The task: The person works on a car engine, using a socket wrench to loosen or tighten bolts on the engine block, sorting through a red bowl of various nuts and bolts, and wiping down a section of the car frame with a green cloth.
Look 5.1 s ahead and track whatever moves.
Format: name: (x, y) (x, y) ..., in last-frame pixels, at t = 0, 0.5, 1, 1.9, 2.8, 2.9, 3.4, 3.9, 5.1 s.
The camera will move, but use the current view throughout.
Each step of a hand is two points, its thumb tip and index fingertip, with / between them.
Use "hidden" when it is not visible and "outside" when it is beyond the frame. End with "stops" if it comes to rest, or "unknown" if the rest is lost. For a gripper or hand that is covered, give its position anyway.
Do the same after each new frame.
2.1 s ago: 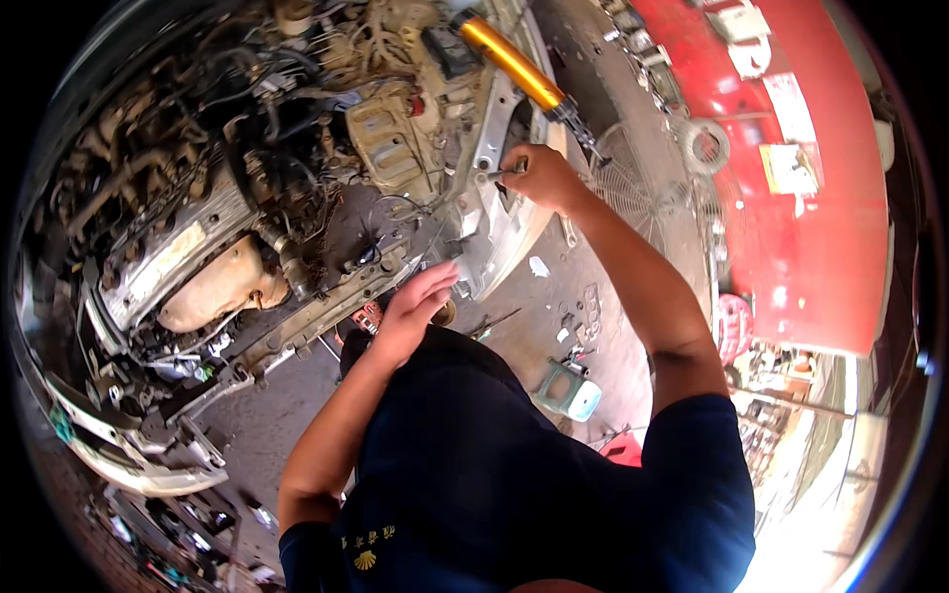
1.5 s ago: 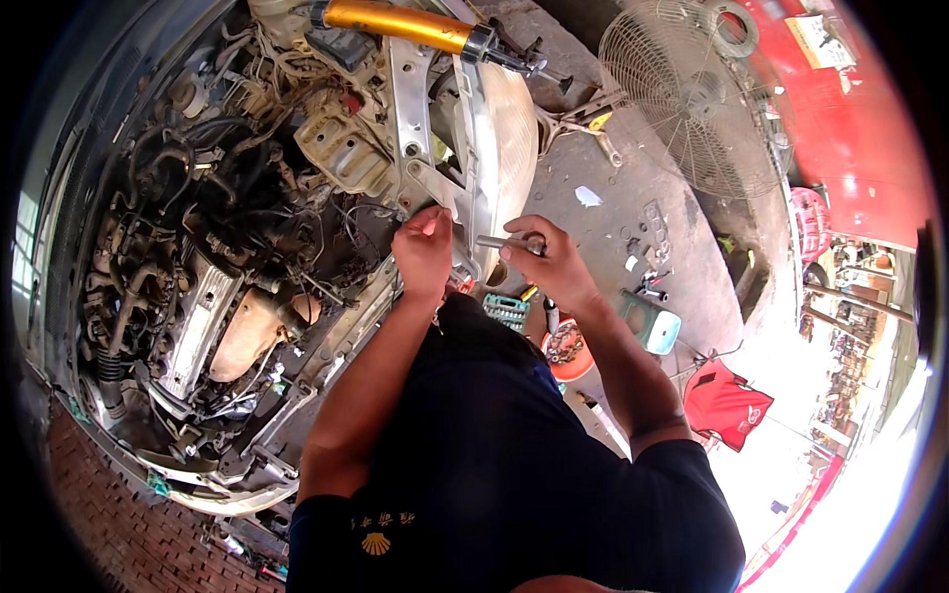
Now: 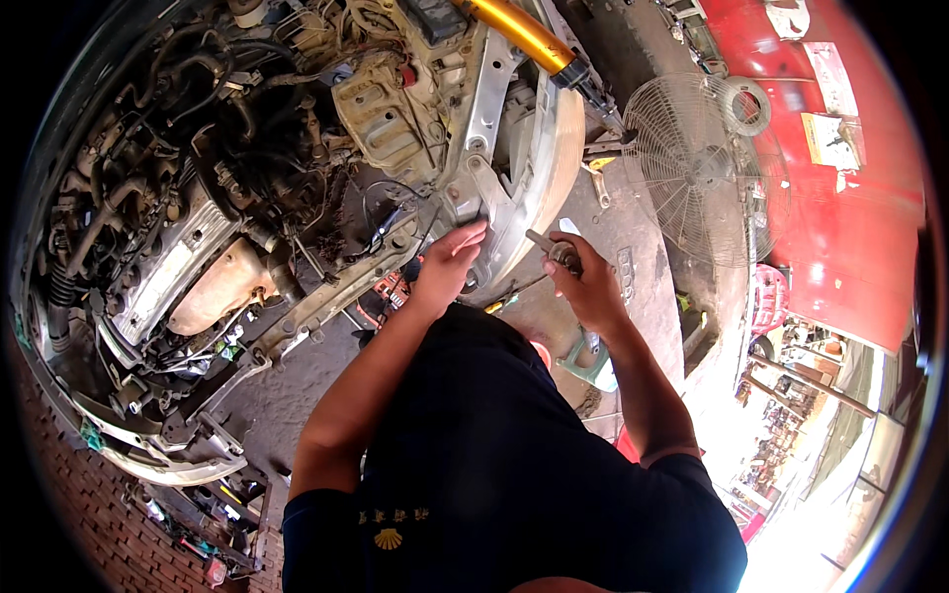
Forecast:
chrome ratchet wrench with black grip: (565, 258) (547, 265) (468, 292) (439, 130) (407, 150) (406, 150) (407, 152) (407, 153) (397, 134)
left hand: (477, 250)/(483, 225) (382, 272)/(395, 267) (415, 282)/(405, 237) (403, 136)/(407, 147) (399, 174)/(404, 157) (396, 176)/(401, 158) (409, 179)/(411, 167) (413, 176)/(410, 160) (409, 144)/(398, 148)
right hand: (551, 265)/(553, 240) (530, 237)/(517, 216) (443, 299)/(432, 269) (440, 127)/(441, 117) (431, 127)/(433, 132) (431, 125)/(432, 131) (394, 167)/(407, 162) (417, 134)/(425, 119) (389, 123)/(410, 110)

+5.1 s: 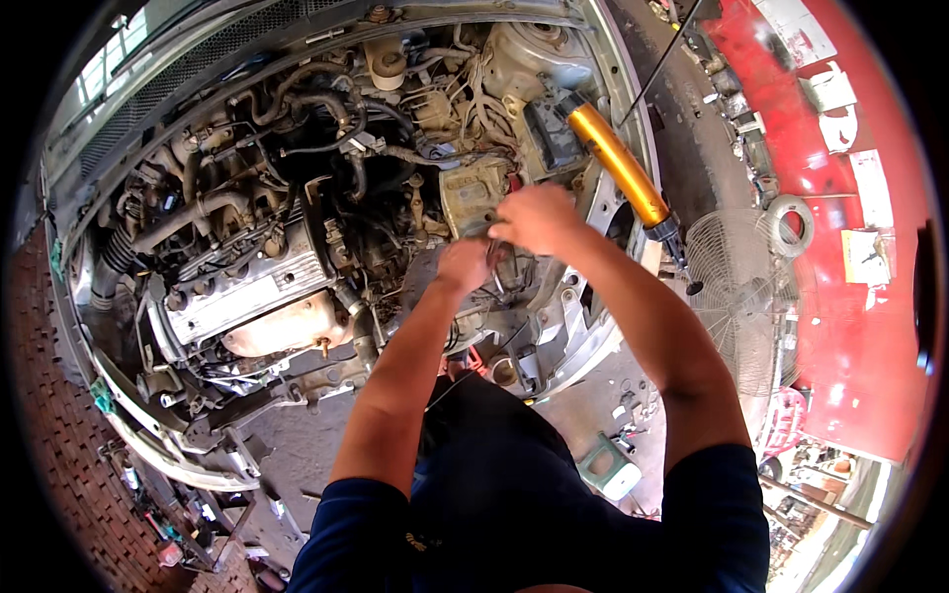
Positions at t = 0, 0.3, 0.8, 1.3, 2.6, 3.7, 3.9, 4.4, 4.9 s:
chrome ratchet wrench with black grip: (492, 242) (510, 289) (473, 418) (472, 408) (330, 394) (330, 329) (286, 376) (256, 342) (266, 372)
left hand: (498, 251)/(486, 250) (461, 261)/(441, 221) (432, 414)/(433, 398) (435, 426)/(421, 414) (173, 464)/(151, 449) (152, 446)/(141, 436) (153, 445)/(143, 435) (151, 448)/(146, 438) (153, 451)/(148, 443)
right hand: (494, 235)/(513, 226) (551, 339)/(561, 301) (498, 436)/(495, 414) (487, 424)/(501, 413) (297, 340)/(306, 340) (292, 303)/(311, 314) (242, 340)/(258, 345) (223, 329)/(245, 333) (226, 348)/(241, 354)

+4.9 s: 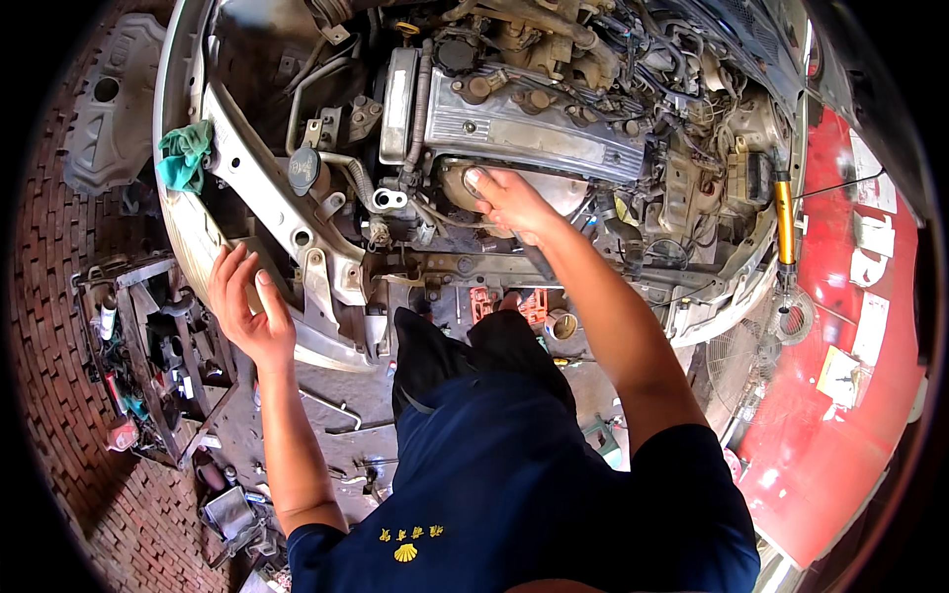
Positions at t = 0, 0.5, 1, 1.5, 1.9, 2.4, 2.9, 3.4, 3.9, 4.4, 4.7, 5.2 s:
chrome ratchet wrench with black grip: (510, 225) (508, 226) (515, 268) (478, 255) (479, 253) (574, 308) (580, 271) (574, 232) (571, 250) (566, 270) (575, 308) (560, 351)
left hand: (258, 272)/(253, 255) (264, 259)/(260, 243) (259, 261)/(257, 247) (256, 260)/(253, 246) (249, 262)/(249, 247) (250, 254)/(242, 244) (246, 257)/(238, 247) (243, 263)/(232, 251) (243, 257)/(233, 251) (242, 253)/(231, 247) (261, 248)/(250, 238) (280, 265)/(278, 253)
right hand: (469, 176)/(467, 192) (476, 161)/(470, 181) (503, 252)/(504, 258) (470, 246)/(483, 247) (467, 247)/(480, 251) (562, 280)/(567, 278) (568, 224)/(573, 229) (569, 217)/(569, 229) (561, 224)/(559, 223) (580, 241)/(570, 255) (575, 296)/(565, 304) (552, 357)/(560, 345)

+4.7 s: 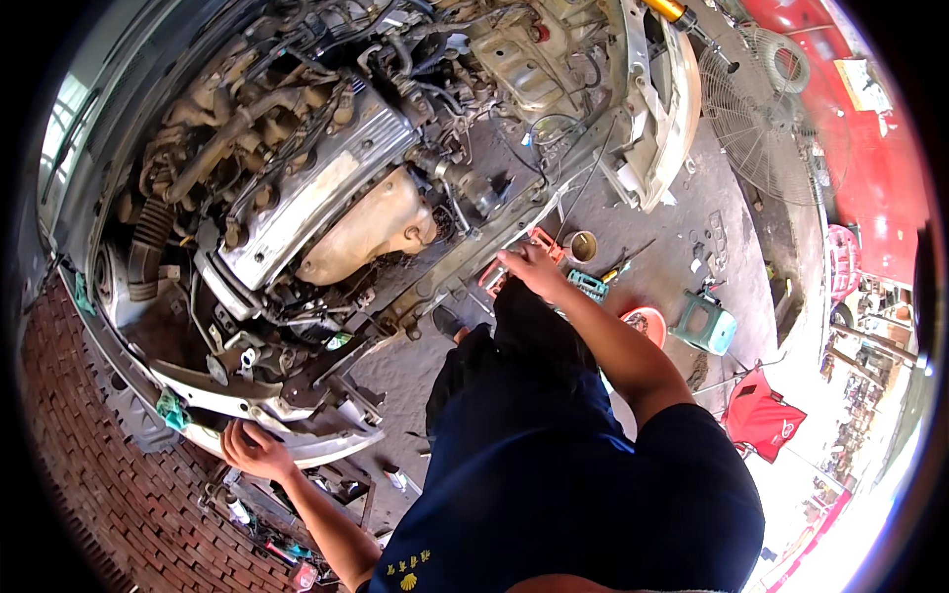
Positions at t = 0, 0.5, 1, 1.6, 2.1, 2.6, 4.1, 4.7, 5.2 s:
chrome ratchet wrench with black grip: (513, 261) (534, 307) (417, 339) (268, 223) (270, 230) (361, 123) (355, 102) (316, 142) (312, 128)
left hand: (242, 424)/(237, 421) (255, 426)/(248, 421) (258, 425)/(251, 421) (267, 436)/(257, 430) (276, 444)/(266, 437) (274, 440)/(266, 432) stops
right hand: (498, 254)/(506, 262) (529, 319)/(532, 300) (408, 344)/(402, 334) (250, 249)/(275, 213) (263, 258)/(276, 215) (342, 159)/(364, 116) (348, 124)/(350, 99) (312, 168)/(317, 144) (302, 160)/(319, 133)

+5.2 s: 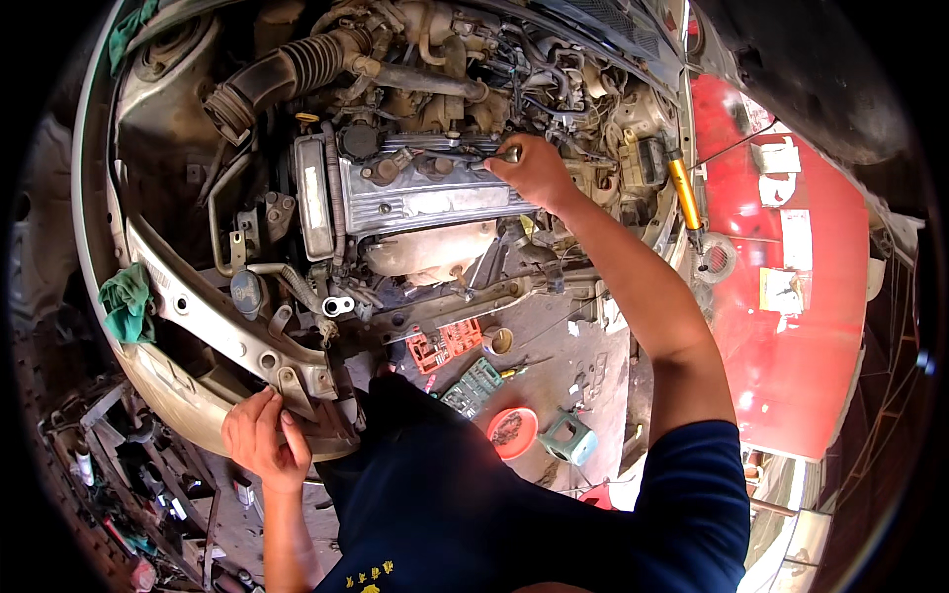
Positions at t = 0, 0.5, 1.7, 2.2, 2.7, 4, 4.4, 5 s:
chrome ratchet wrench with black grip: (510, 154) (495, 149) (454, 155) (403, 144) (395, 158) (490, 421) (491, 367) (440, 344)
left hand: (282, 415)/(276, 399) (283, 415)/(278, 401) (289, 418)/(280, 404) (291, 419)/(282, 406) (291, 421)/(282, 409) (276, 401)/(273, 389) (274, 403)/(272, 394) (247, 245)/(236, 228)
right hand: (486, 168)/(502, 159) (481, 169)/(492, 154) (449, 170)/(444, 152) (386, 172)/(399, 149) (387, 179)/(392, 155) (474, 416)/(483, 403) (476, 376)/(482, 371) (438, 356)/(442, 361)

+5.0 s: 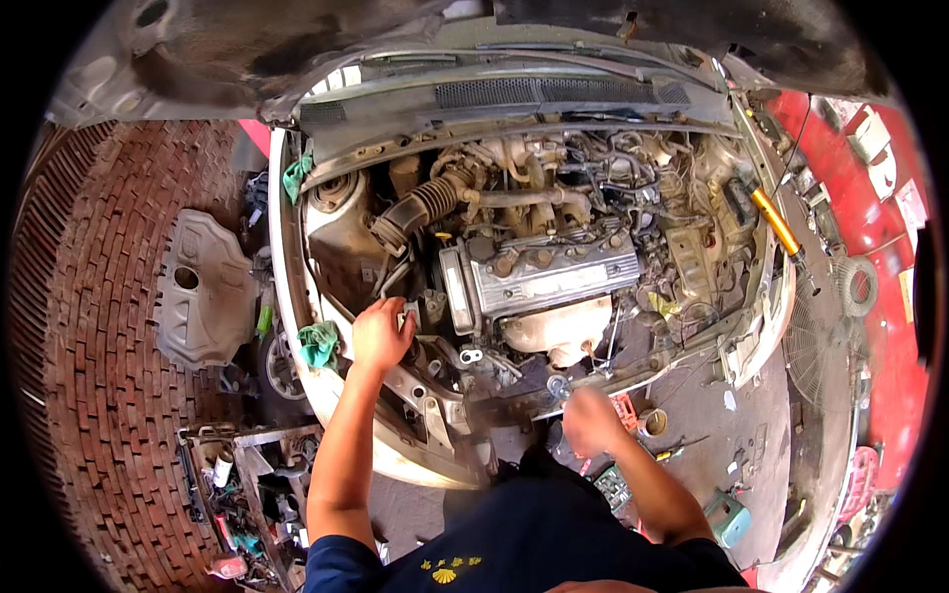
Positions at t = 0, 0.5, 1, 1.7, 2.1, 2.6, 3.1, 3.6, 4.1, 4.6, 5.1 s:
chrome ratchet wrench with black grip: (565, 400) (590, 361) (632, 339) (681, 276) (682, 260) (693, 269) (693, 269) (693, 269) hidden hidden hidden
left hand: (409, 317)/(402, 307) (399, 313)/(396, 313) (388, 312)/(384, 312) (378, 314)/(373, 316) (373, 317)/(365, 322) (365, 317)/(356, 320) (360, 316)/(349, 319) (364, 308)/(350, 314) (354, 306)/(339, 310) (356, 296)/(339, 302) (369, 284)/(355, 286)
right hand: (562, 409)/(567, 415) (579, 388)/(572, 379) (624, 361)/(628, 353) (675, 288)/(678, 293) (684, 270)/(687, 266) (663, 292)/(663, 289) (637, 340)/(644, 338) (656, 341)/(635, 339) (587, 363)/(580, 359) (569, 362)/(571, 356) (558, 409)/(553, 406)

